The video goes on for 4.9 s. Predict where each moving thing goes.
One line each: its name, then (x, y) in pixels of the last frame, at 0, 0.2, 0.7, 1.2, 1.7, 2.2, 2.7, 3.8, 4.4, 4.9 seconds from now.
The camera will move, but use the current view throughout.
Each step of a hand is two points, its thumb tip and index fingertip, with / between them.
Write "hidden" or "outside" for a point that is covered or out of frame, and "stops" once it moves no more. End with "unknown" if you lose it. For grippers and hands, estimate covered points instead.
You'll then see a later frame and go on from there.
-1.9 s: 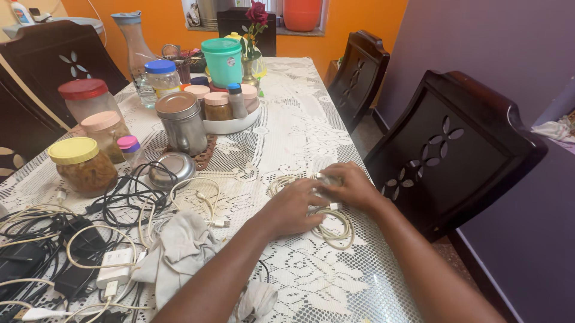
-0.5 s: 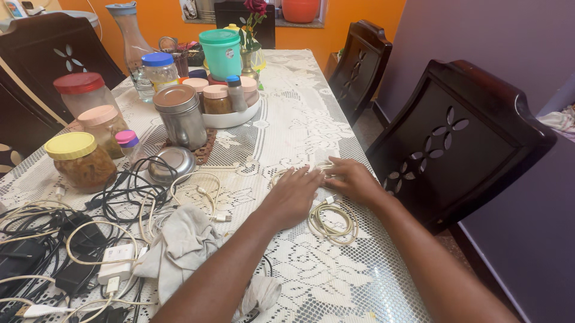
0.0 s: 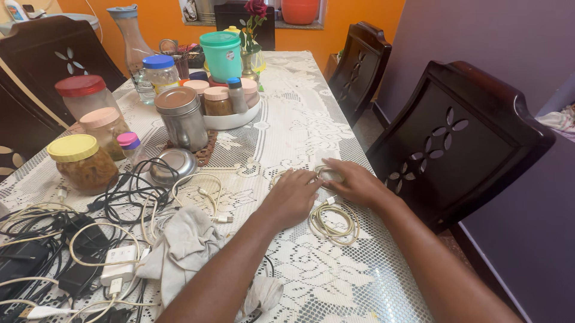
loosely coiled cream cable: (327, 174) (328, 175) (327, 180) (334, 185) (325, 198) outside outside outside (401, 200) (371, 179)
left hand: (316, 196)/(322, 180) (315, 195)/(321, 181) (316, 195)/(319, 178) (319, 196)/(321, 181) (308, 175)/(309, 158) (193, 236)/(194, 209) outside/(89, 298) (245, 224)/(246, 201) (323, 192)/(323, 186) (339, 194)/(336, 179)
right hand: (325, 184)/(327, 162) (325, 187)/(329, 160) (323, 186)/(326, 171) (328, 186)/(331, 169) (325, 189)/(332, 164) (328, 161)/(343, 135) outside/(58, 306) (358, 251)/(343, 217) (396, 180)/(387, 170) (339, 160)/(337, 161)

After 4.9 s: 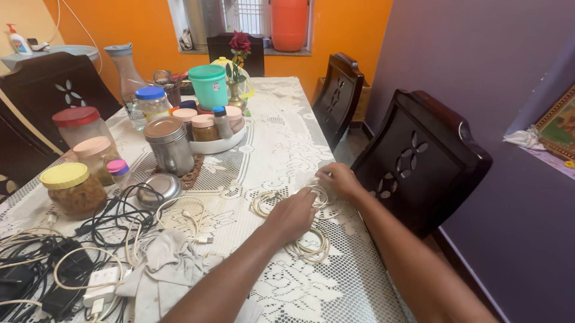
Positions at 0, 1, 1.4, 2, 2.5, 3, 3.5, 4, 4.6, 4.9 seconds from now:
light grey cloth: (171, 271) (171, 271) (171, 271) (171, 271) (171, 271) (281, 204) outside stops
white USB cable: (181, 217) (181, 217) (181, 217) (181, 217) (181, 217) (181, 217) (181, 217) (181, 217) (52, 228) (86, 223)
left hand: (315, 208)/(313, 195) (326, 205)/(318, 192) (326, 209)/(318, 196) (278, 198)/(281, 188) (212, 238)/(214, 218) outside/(149, 297) outside/(63, 302) (139, 262)/(139, 239) (132, 239)/(147, 239) (116, 232)/(130, 231)
right hand: (318, 177)/(317, 178) (368, 201)/(368, 195) (346, 189)/(342, 181) (309, 207)/(319, 187) (241, 263)/(242, 217) (306, 186)/(309, 169) (211, 230)/(212, 223) (187, 241)/(191, 237) (194, 219)/(194, 212) (191, 237)/(207, 232)

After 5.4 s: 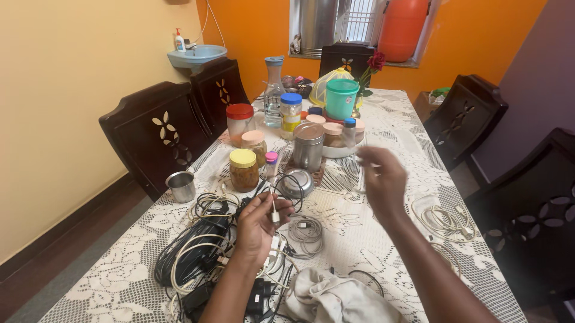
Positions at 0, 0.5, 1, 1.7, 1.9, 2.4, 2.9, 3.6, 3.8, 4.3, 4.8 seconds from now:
light grey cloth: (334, 298) (324, 299) (332, 212) (302, 241) (309, 253) (303, 259) (300, 255) (302, 267) (302, 269) (306, 237) (295, 257)
white USB cable: (310, 175) (300, 189) (279, 185) (284, 181) (300, 187) (312, 188) (315, 191) (304, 198) (303, 200) (278, 195) (306, 201)
left hand: (268, 198)/(274, 197) (269, 201)/(273, 200) (273, 202)/(273, 201) (285, 208)/(260, 204) (295, 222)/(297, 202) (295, 220)/(301, 213) (295, 229)/(296, 218) (294, 218)/(294, 211) (296, 217)/(291, 211) (277, 204)/(278, 206) (288, 212)/(293, 209)
right hand: (359, 159)/(356, 154) (314, 279)/(319, 263) (351, 181)/(348, 171) (302, 209)/(301, 202) (310, 214)/(311, 217) (310, 217)/(312, 232) (303, 222)/(300, 215) (306, 226)/(302, 217) (304, 229)/(300, 217) (326, 201)/(320, 201) (294, 217)/(289, 207)

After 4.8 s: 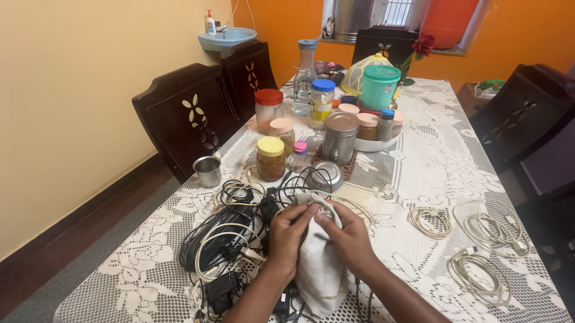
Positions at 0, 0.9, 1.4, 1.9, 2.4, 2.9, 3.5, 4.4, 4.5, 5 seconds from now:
light grey cloth: (319, 258) (320, 264) (323, 257) (321, 262) (332, 235) (325, 259) (324, 266) (324, 264) (326, 258) (320, 275)
white USB cable: (341, 206) (342, 207) (347, 209) (345, 208) (310, 206) (346, 207) (346, 211) (351, 217) (348, 214) (347, 222)
left hand: (314, 210)/(320, 207) (303, 203)/(309, 202) (315, 214)/(319, 211) (313, 211)/(315, 208) (303, 205)/(307, 206) (306, 209)/(320, 213) (312, 215)/(316, 213) (314, 210)/(317, 211) (311, 209)/(314, 210) (312, 215)/(313, 213)
right hand: (320, 217)/(315, 204) (325, 216)/(326, 222) (316, 230)/(318, 197) (317, 220)/(319, 222) (360, 195)/(349, 192) (320, 218)/(320, 208) (319, 225)/(318, 211) (327, 222)/(327, 228) (343, 216)/(336, 222) (318, 234)/(321, 229)

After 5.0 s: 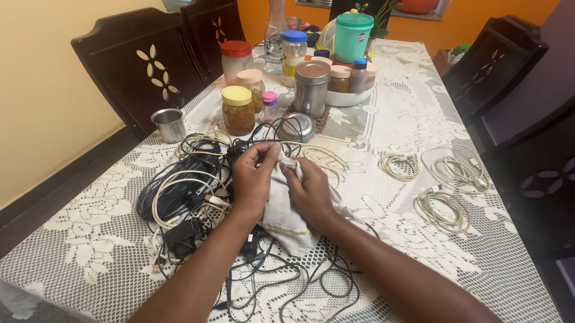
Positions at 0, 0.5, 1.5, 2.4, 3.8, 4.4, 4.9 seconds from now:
light grey cloth: (287, 211) (291, 197) (281, 210) (282, 219) (282, 221) (288, 211) (290, 203)
white USB cable: (314, 156) (288, 158) (304, 157) (304, 161) (305, 155) (309, 145) (287, 140)
left hand: (277, 148)/(279, 148) (261, 138)/(265, 140) (242, 135)/(244, 135) (267, 140)/(265, 137) (258, 140)/(260, 139) (286, 152)/(290, 151) (245, 142)/(243, 165)
right hand: (285, 169)/(289, 166) (307, 164)/(313, 151) (285, 172)/(294, 159) (281, 173)/(282, 171) (275, 181)/(280, 172) (293, 170)/(298, 161) (305, 165)/(308, 158)

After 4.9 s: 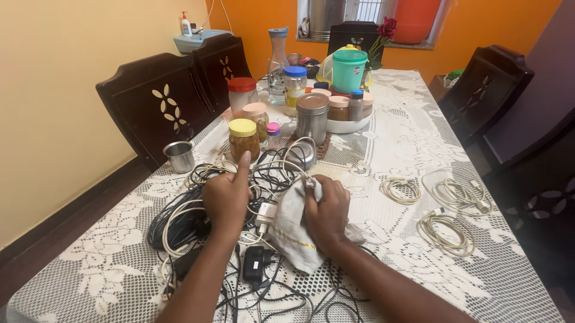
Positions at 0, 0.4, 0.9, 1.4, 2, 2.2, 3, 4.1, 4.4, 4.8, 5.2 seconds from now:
light grey cloth: (295, 226) (296, 229) (311, 217) (315, 219) (304, 207) (298, 205) (314, 202) (334, 196) (326, 210) (340, 189) (288, 207)
white USB cable: (289, 165) (294, 162) (273, 157) (278, 168) (255, 156) (253, 152) (262, 164) (233, 149) (195, 219) (208, 201) (206, 216)
left hand: (250, 169)/(249, 191) (286, 186)/(291, 176) (250, 168)/(242, 150) (268, 172)/(270, 166) (260, 168)/(259, 157) (251, 163)/(251, 156) (257, 165)/(259, 155) (216, 155)/(215, 147) (275, 173)/(276, 165) (221, 157)/(221, 154) (251, 163)/(250, 160)
right hand: (308, 188)/(311, 182) (302, 194)/(306, 185) (307, 179)/(305, 173) (307, 181)/(304, 168) (273, 168)/(268, 153) (269, 164)/(266, 153) (286, 160)/(278, 145) (311, 152)/(308, 138) (300, 171)/(296, 158) (324, 135)/(325, 130) (277, 170)/(272, 146)

